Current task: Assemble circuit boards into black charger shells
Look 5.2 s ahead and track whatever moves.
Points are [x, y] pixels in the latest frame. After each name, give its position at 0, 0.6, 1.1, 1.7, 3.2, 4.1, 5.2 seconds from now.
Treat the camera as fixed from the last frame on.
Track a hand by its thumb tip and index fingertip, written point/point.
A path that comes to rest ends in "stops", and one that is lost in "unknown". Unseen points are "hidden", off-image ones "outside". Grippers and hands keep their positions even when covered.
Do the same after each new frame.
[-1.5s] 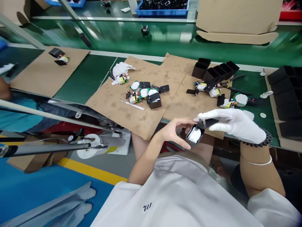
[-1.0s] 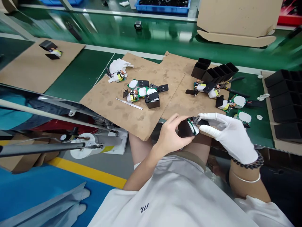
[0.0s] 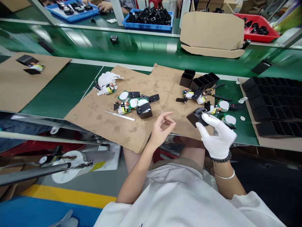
black charger with circuit board: [196, 118] [196, 119] [198, 120] [198, 118] [254, 38] [203, 59] [203, 59]
black charger shell: [197, 85] [197, 85] [197, 85] [197, 85] [197, 85] [197, 85] [180, 109]
left hand: [175, 123]/[173, 113] [197, 125]/[197, 110] [196, 120]/[196, 115] [177, 112]/[176, 112] [177, 129]/[180, 127] [177, 129]/[179, 129] [181, 114]/[180, 106]
right hand: [194, 121]/[194, 115] [192, 124]/[196, 111] [191, 123]/[187, 117] [196, 121]/[197, 118] [243, 49]/[256, 39] [215, 84]/[203, 73] [192, 108]/[185, 101]

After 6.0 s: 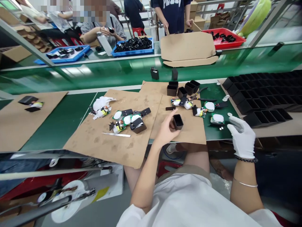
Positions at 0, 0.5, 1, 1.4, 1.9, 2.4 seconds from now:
black charger shell: [177, 122] [179, 125] [184, 127] [172, 126] stops
circuit board with plug cover: [176, 102] [176, 102] [176, 102] [174, 102] [172, 108] [180, 110]
left hand: [177, 131]/[178, 111] [184, 131]/[179, 120] [187, 138]/[183, 115] [177, 132]/[171, 118] stops
right hand: [226, 125]/[228, 117] [218, 125]/[221, 113] [200, 109]/[195, 103] [172, 108]/[171, 105] [175, 112]/[170, 112] [182, 107]/[182, 103]

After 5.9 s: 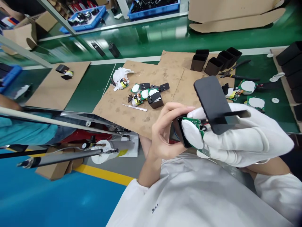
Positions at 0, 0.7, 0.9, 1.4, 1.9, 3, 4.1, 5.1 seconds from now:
black charger shell: [182, 131] [183, 126] [182, 127] [182, 124] [192, 112] [203, 109] [207, 106] [214, 90]
circuit board with plug cover: hidden hidden hidden [189, 123] [198, 109] hidden hidden hidden
left hand: [197, 144]/[191, 110] [198, 141]/[193, 107] [198, 140]/[193, 108] [197, 138]/[189, 108] [207, 118]/[196, 100] [203, 112]/[199, 100] [184, 110]/[186, 104] [193, 120]/[197, 116]

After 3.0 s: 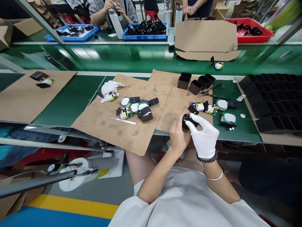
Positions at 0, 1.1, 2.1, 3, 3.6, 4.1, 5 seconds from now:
black charger shell: [188, 122] [192, 120] [196, 107] hidden hidden [182, 64] [182, 64]
black charger shell: [183, 83] [183, 83] [183, 83] [183, 83] [183, 83] [186, 83] [189, 124]
circuit board with plug cover: [218, 65] [218, 65] [218, 65] [173, 61] [189, 44] [250, 96] [206, 122]
left hand: [188, 125]/[184, 114] [172, 123]/[174, 118] [180, 133]/[184, 129] [186, 128]/[189, 124] [184, 112]/[187, 108] [188, 88]/[185, 89] [192, 133]/[191, 117]
right hand: [187, 121]/[188, 115] [189, 123]/[187, 121] [201, 105]/[192, 105] [172, 62]/[173, 60] [184, 42]/[193, 37] [255, 98]/[257, 94] [202, 129]/[212, 120]

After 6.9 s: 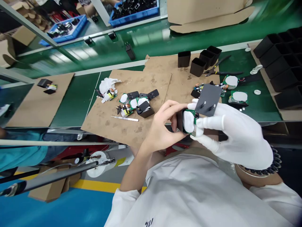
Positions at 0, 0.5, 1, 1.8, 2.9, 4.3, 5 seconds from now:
black charger shell: [182, 121] [185, 115] [189, 121] [185, 107] [187, 108] [198, 102] [195, 85]
circuit board with plug cover: [190, 122] [186, 115] [192, 121] hidden hidden hidden hidden
left hand: [188, 130]/[191, 108] [195, 126]/[187, 110] [197, 132]/[191, 112] [186, 116]/[183, 104] [184, 103]/[187, 98] [182, 103]/[183, 98] [176, 111]/[178, 106]
right hand: [195, 128]/[196, 133] [195, 114]/[191, 104] [198, 116]/[195, 109] [187, 110]/[186, 105] [186, 112]/[182, 105] [204, 100]/[199, 97] [205, 84]/[200, 81]

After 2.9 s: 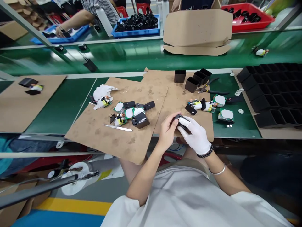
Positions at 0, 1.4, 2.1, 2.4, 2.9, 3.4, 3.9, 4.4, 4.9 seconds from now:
black charger shell: [182, 124] [192, 120] [190, 107] [201, 29] [195, 34] stops
circuit board with plug cover: [261, 52] [261, 52] [261, 52] [236, 50] [220, 49] [212, 49] [176, 63] [172, 78] [173, 110]
black charger shell: [180, 76] [180, 76] [180, 76] [180, 76] [180, 76] [180, 76] [180, 76] [176, 99] [172, 119]
left hand: [179, 117]/[182, 113] [177, 118]/[178, 112] [171, 123]/[173, 119] [169, 125]/[172, 122] [168, 128]/[173, 124] [168, 128]/[172, 123] [168, 126]/[172, 124] [171, 122]/[169, 116] [172, 122]/[169, 120]
right hand: [180, 125]/[176, 118] [197, 116]/[193, 113] [198, 102]/[194, 100] [193, 38]/[194, 38] unknown

